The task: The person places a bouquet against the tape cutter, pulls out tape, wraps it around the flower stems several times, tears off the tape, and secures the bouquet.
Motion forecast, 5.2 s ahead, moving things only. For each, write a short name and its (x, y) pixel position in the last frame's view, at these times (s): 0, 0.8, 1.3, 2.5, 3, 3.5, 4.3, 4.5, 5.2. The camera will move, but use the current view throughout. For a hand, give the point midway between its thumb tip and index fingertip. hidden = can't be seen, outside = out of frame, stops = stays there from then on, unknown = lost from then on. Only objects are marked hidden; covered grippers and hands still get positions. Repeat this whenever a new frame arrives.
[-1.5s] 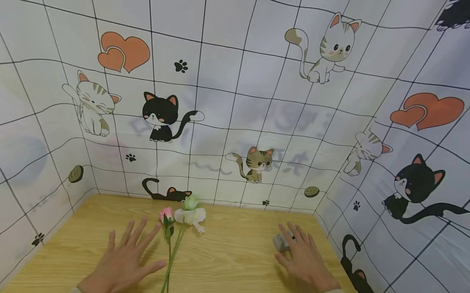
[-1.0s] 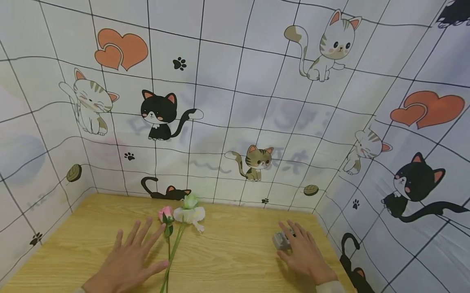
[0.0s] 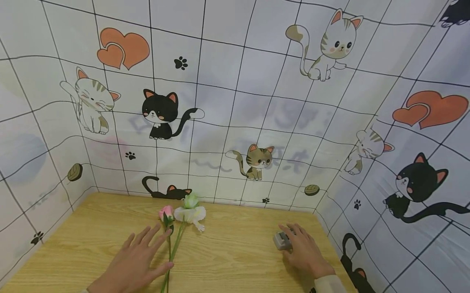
gray tape dispenser: (283, 239) (283, 239) (283, 239) (279, 242) (277, 244) (274, 245) (271, 247) (269, 248) (264, 250)
left hand: (175, 249) (180, 251) (184, 254) (191, 254) (195, 254) (197, 255) (202, 258) (203, 258) (207, 259)
right hand: (284, 239) (285, 239) (285, 240) (280, 243) (278, 245) (275, 246) (272, 247) (270, 248) (265, 250)

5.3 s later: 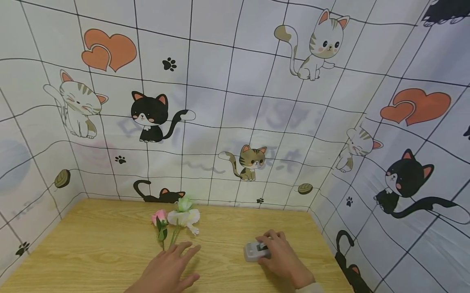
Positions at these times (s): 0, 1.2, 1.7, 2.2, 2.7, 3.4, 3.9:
gray tape dispenser: (258, 251) (249, 254) (242, 257) (236, 259) (230, 263) (223, 266) (219, 268)
left hand: (203, 263) (211, 263) (214, 262) (217, 262) (219, 263) (220, 265) (216, 268)
right hand: (260, 250) (252, 254) (244, 257) (238, 260) (231, 264) (221, 269) (217, 271)

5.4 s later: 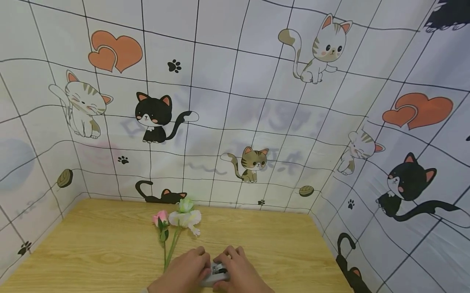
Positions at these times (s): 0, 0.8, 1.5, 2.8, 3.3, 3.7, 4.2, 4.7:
left hand: (211, 272) (211, 272) (212, 270) (205, 269) (194, 267) (183, 264) (167, 263) (163, 263)

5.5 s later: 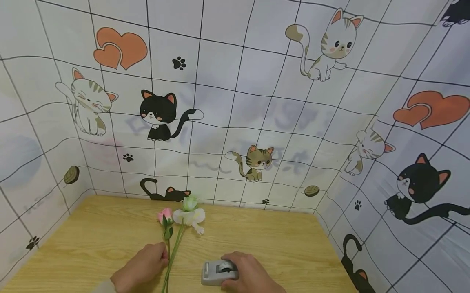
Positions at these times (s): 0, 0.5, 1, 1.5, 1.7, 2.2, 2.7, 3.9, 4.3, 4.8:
bouquet of pink, white and green flowers: (176, 231) (176, 231) (177, 231) (184, 233) (183, 233) (185, 235) (188, 233) (185, 223) (186, 220) (191, 220)
left hand: (171, 261) (167, 261) (176, 270) (170, 270) (169, 271) (170, 268) (174, 260) (174, 253) (175, 251) (179, 248)
right hand: (223, 275) (223, 274) (223, 274) (224, 274) (223, 274) (224, 274) (223, 273) (218, 262) (205, 269) (174, 282)

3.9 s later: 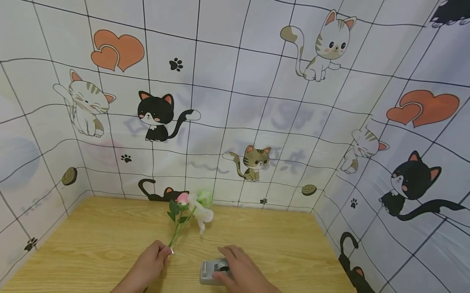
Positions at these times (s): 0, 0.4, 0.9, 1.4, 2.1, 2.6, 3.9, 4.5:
bouquet of pink, white and green flowers: (183, 223) (184, 219) (189, 220) (194, 225) (189, 221) (178, 220) (176, 222) (177, 226)
left hand: (172, 253) (174, 250) (177, 248) (183, 251) (185, 252) (182, 253) (178, 255) (179, 256)
right hand: (217, 261) (204, 268) (173, 281) (162, 280) (166, 283) (169, 286) (165, 292) (168, 292)

